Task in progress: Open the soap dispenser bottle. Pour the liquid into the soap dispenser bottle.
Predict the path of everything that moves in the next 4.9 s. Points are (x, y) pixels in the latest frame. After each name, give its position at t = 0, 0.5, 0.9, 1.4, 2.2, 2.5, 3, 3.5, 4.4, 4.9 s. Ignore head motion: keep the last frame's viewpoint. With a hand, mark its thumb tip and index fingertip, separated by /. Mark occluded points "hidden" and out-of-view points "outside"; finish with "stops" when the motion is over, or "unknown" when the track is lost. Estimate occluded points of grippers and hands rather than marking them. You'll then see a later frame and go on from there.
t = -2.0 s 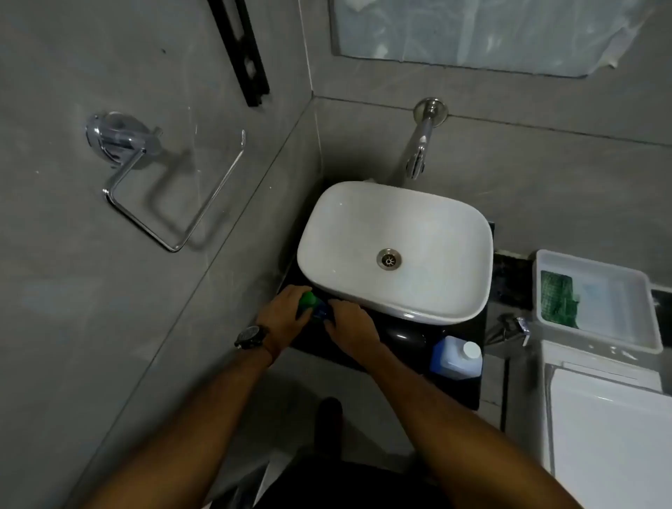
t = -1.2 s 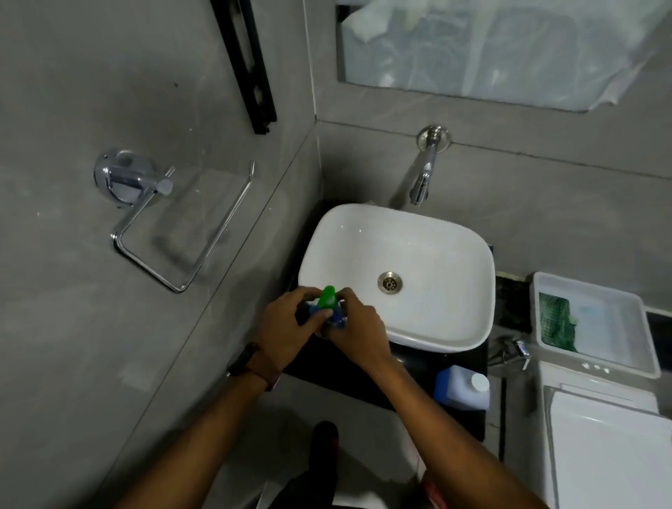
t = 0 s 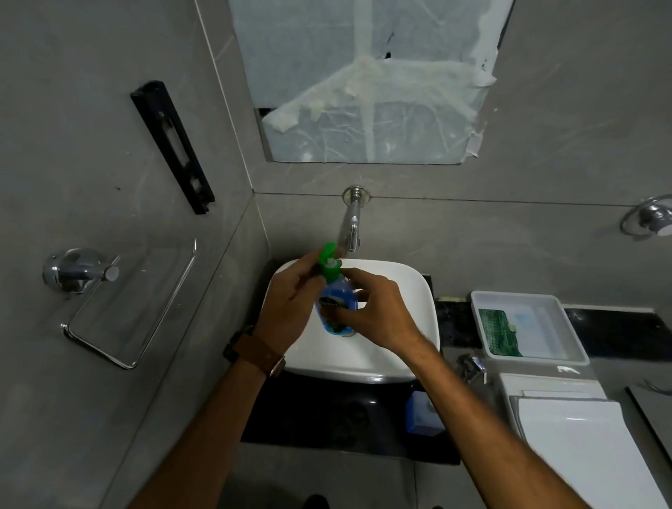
blue Dettol soap dispenser bottle: (338, 306) (337, 307) (350, 317) (361, 349) (347, 401) (346, 401) (330, 408) (294, 409) (282, 404) (282, 404)
green pump cap with tube: (331, 263) (327, 250) (231, 225) (282, 399) (280, 389) (282, 386) (300, 387) (307, 390) stops
left hand: (315, 276)/(326, 252) (326, 271)/(320, 244) (239, 231)/(224, 222) (288, 397)/(282, 402) (293, 387)/(287, 394) (294, 384)/(288, 390) (312, 385)/(308, 392) (273, 390)/(276, 395) (287, 442)/(291, 455) (428, 417)/(423, 385)
right hand: (328, 304)/(340, 270) (328, 307)/(336, 274) (339, 326)/(346, 292) (348, 363)/(358, 331) (340, 418)/(344, 394) (337, 418)/(343, 394) (323, 421)/(327, 397) (292, 418)/(295, 396) (401, 430)/(401, 415) (438, 438)/(438, 391)

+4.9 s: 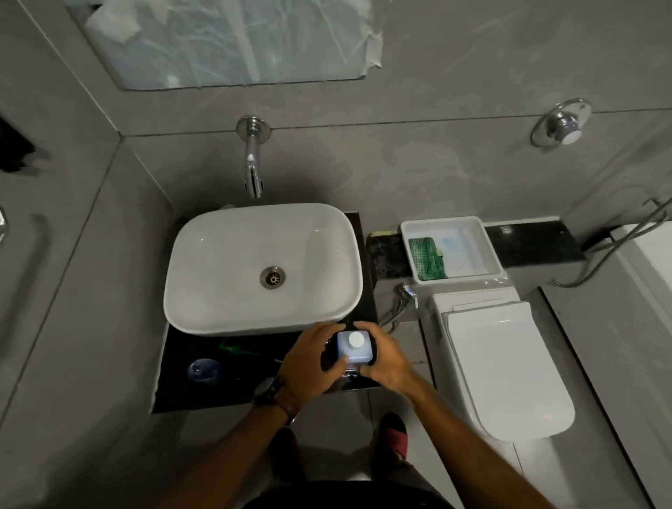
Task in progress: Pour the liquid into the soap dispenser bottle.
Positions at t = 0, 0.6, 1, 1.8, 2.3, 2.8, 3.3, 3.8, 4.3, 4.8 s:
blue Dettol soap dispenser bottle: (205, 370) (205, 370) (205, 370) (205, 370) (205, 370) (205, 370) (204, 373) (241, 273) (255, 219) (258, 219)
translucent rectangular refill bottle: (355, 347) (338, 312) (328, 264) (349, 303) (354, 318) (335, 318) (314, 323) (325, 227) (320, 146) (311, 141)
small white screw cap: (356, 339) (341, 283) (302, 198) (276, 352) stops
left hand: (346, 357)/(341, 327) (337, 300)/(334, 274) (303, 212)/(294, 180) (283, 358)/(274, 347) (283, 351)/(270, 339) (209, 404)/(191, 394) (215, 388)/(205, 365) (249, 290)/(236, 254) (266, 227)/(253, 196) (267, 225)/(256, 195)
right hand: (361, 372)/(360, 328) (334, 333)/(344, 282) (331, 283)/(333, 226) (344, 324)/(352, 275) (346, 345)/(357, 294) (333, 343)/(334, 297) (313, 351)/(309, 304) (319, 260)/(324, 201) (328, 187)/(317, 113) (331, 180)/(310, 105)

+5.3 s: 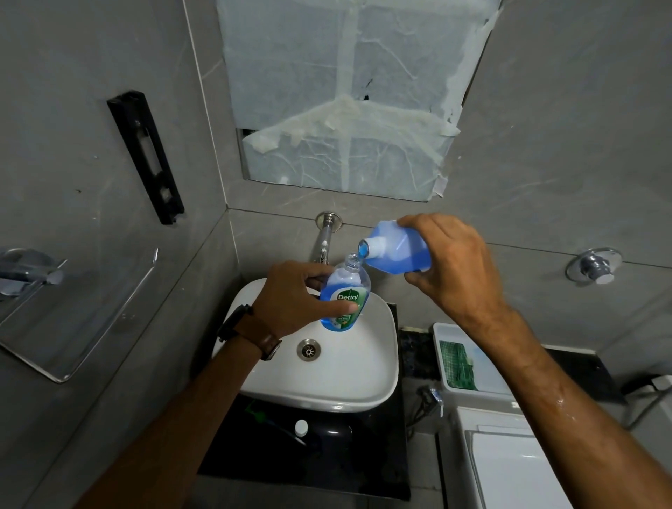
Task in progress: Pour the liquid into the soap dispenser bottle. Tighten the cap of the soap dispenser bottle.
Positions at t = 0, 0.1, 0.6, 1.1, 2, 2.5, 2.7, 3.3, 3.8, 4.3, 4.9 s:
blue Dettol soap dispenser bottle: (344, 297) (345, 297) (344, 298) (341, 297) (339, 297) (339, 297) (339, 298) (340, 300) (337, 300) (301, 338) (257, 413)
translucent rectangular refill bottle: (399, 248) (398, 247) (399, 242) (396, 240) (396, 241) (396, 241) (396, 242) (395, 244) (394, 253) (390, 340) (377, 434)
left hand: (351, 302)/(347, 277) (352, 301)/(348, 277) (351, 302)/(344, 276) (348, 300)/(343, 276) (346, 303)/(341, 280) (347, 303)/(342, 278) (347, 304)/(341, 279) (349, 308)/(344, 280) (345, 310)/(342, 281) (307, 353)/(301, 321) (263, 435)/(259, 398)
right hand: (410, 275)/(405, 225) (410, 272)/(406, 225) (408, 266)/(406, 220) (408, 263)/(404, 218) (408, 262)/(404, 217) (406, 263)/(404, 218) (408, 265)/(404, 218) (407, 267)/(404, 221) (396, 283)/(400, 233) (382, 358)/(402, 314) (378, 463)/(382, 419)

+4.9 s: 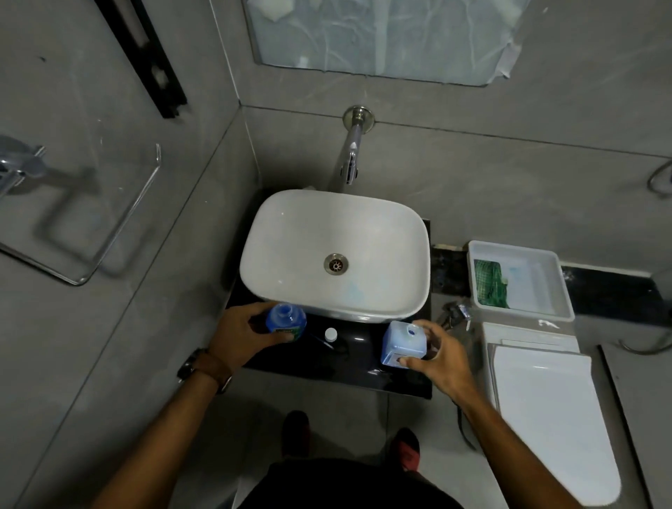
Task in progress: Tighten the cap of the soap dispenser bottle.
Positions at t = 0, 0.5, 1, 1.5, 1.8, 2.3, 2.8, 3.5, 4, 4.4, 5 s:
blue Dettol soap dispenser bottle: (286, 320) (276, 335) (277, 334) (294, 333) (320, 331) (344, 339) (340, 331) (362, 288) (354, 275) (353, 267) (357, 259)
green pump cap with tube: (289, 322) (289, 322) (289, 322) (289, 322) (289, 322) (292, 323) (252, 311) (317, 215) (340, 229) (348, 227) (351, 219)
left hand: (292, 340)/(287, 307) (282, 355)/(275, 324) (283, 352)/(276, 323) (301, 353)/(294, 324) (273, 312)/(274, 319) (298, 313)/(289, 325) (263, 311)/(256, 319) (329, 217)/(310, 210) (351, 235)/(332, 225) (357, 239)/(344, 217) (351, 234)/(353, 203)
right hand: (404, 369)/(411, 331) (401, 376)/(410, 339) (373, 349)/(384, 316) (291, 351)/(290, 314) (317, 350)/(318, 316) (337, 358)/(344, 326) (333, 353)/(340, 321) (346, 300)/(364, 269) (341, 291)/(358, 258) (336, 281)/(357, 248) (342, 272)/(361, 237)

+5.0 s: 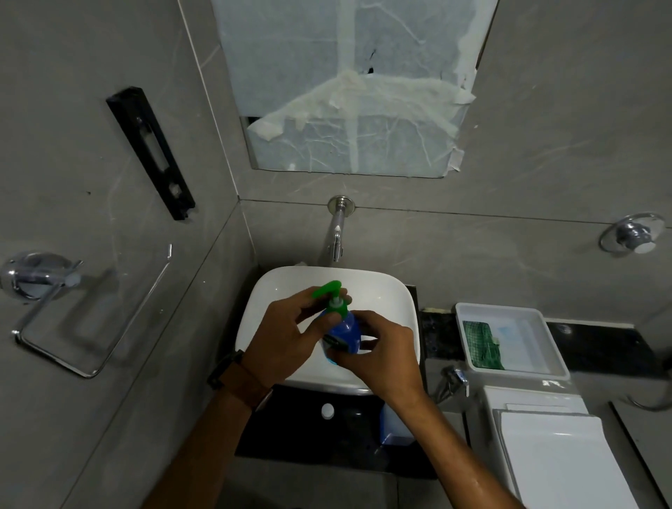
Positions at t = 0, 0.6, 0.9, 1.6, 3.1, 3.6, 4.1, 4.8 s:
blue Dettol soap dispenser bottle: (343, 334) (335, 327) (337, 324) (341, 320) (326, 320) (323, 324) (323, 323) (313, 328)
green pump cap with tube: (335, 299) (321, 292) (328, 288) (335, 286) (310, 283) (314, 289) (304, 289) (301, 289)
left hand: (335, 314)/(336, 285) (329, 311)/(320, 287) (323, 302)/(331, 277) (325, 287)/(330, 271) (314, 294)/(305, 275) (308, 287)/(314, 275) (326, 288)/(305, 271) (301, 296)/(297, 274)
right hand: (331, 347)/(346, 313) (325, 340)/(337, 305) (326, 339)/(340, 302) (329, 332)/(344, 298) (315, 336)/(329, 300) (313, 338)/(328, 304) (307, 333)/(325, 302) (303, 346)/(312, 309)

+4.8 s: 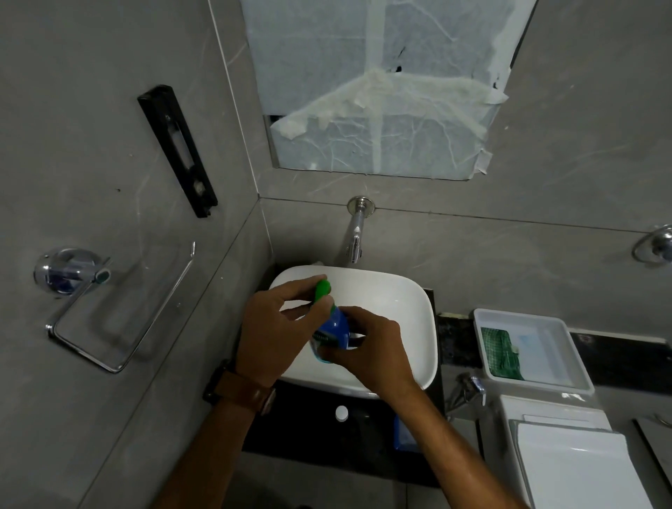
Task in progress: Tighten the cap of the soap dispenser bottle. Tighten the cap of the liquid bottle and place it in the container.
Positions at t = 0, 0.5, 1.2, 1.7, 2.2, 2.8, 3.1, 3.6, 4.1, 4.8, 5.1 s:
blue Dettol soap dispenser bottle: (332, 331) (305, 348) (259, 395) (250, 399) (254, 403) (249, 402) (249, 402) (249, 402) (249, 402) hidden hidden
green pump cap with tube: (323, 293) (295, 320) (246, 382) (235, 389) stops
translucent rectangular refill bottle: (405, 434) (405, 434) (405, 434) (405, 434) (405, 434) (405, 434) (417, 428) (423, 425) (452, 360) (441, 328) (424, 322)
small white screw cap: (341, 414) (341, 414) (341, 414) (341, 414) (341, 414) (341, 414) (358, 413) (396, 413) (448, 327) (452, 278) (431, 273)
left hand: (323, 299)/(320, 276) (298, 326)/(295, 300) (242, 374)/(240, 367) (227, 396)/(227, 387) (221, 398)/(220, 391) (334, 433)/(331, 420) (349, 428)/(350, 407) (403, 426)/(395, 407) (459, 343)/(454, 316) (450, 287)/(446, 257) (445, 284)/(439, 255)
right hand: (322, 349)/(332, 312) (299, 363)/(305, 330) (248, 413)/(258, 385) (246, 416)/(249, 390) (249, 423)/(257, 388) (414, 489)/(420, 475) (416, 461)/(429, 411) (413, 450)/(428, 411) (431, 376)/(456, 330) (425, 338)/(450, 289) (410, 329)/(433, 281)

